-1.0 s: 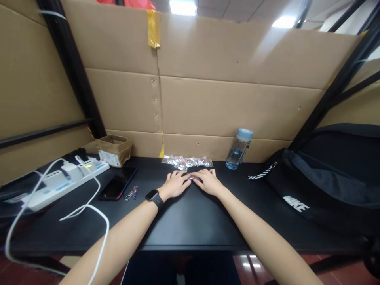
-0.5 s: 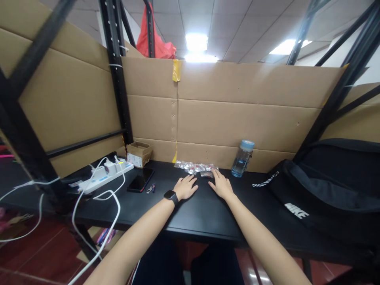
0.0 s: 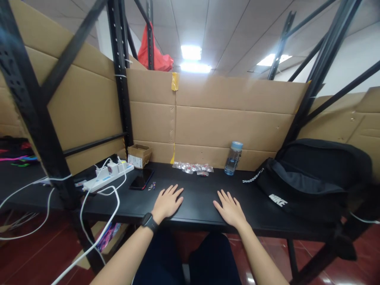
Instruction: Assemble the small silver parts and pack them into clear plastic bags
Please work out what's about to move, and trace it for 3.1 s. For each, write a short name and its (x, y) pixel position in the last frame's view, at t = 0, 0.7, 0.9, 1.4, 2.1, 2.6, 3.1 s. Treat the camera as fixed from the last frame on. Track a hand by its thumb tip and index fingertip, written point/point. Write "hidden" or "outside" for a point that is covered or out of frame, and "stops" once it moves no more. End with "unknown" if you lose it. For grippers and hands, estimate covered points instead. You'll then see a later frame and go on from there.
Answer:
left hand: (182, 198)/(183, 189) (176, 205)/(176, 194) (176, 205)/(177, 193) unknown
right hand: (215, 202)/(218, 192) (215, 207)/(218, 196) (216, 208)/(216, 197) (215, 207)/(217, 196) (215, 206)/(217, 196) (214, 205)/(215, 195) (210, 194)/(213, 182)

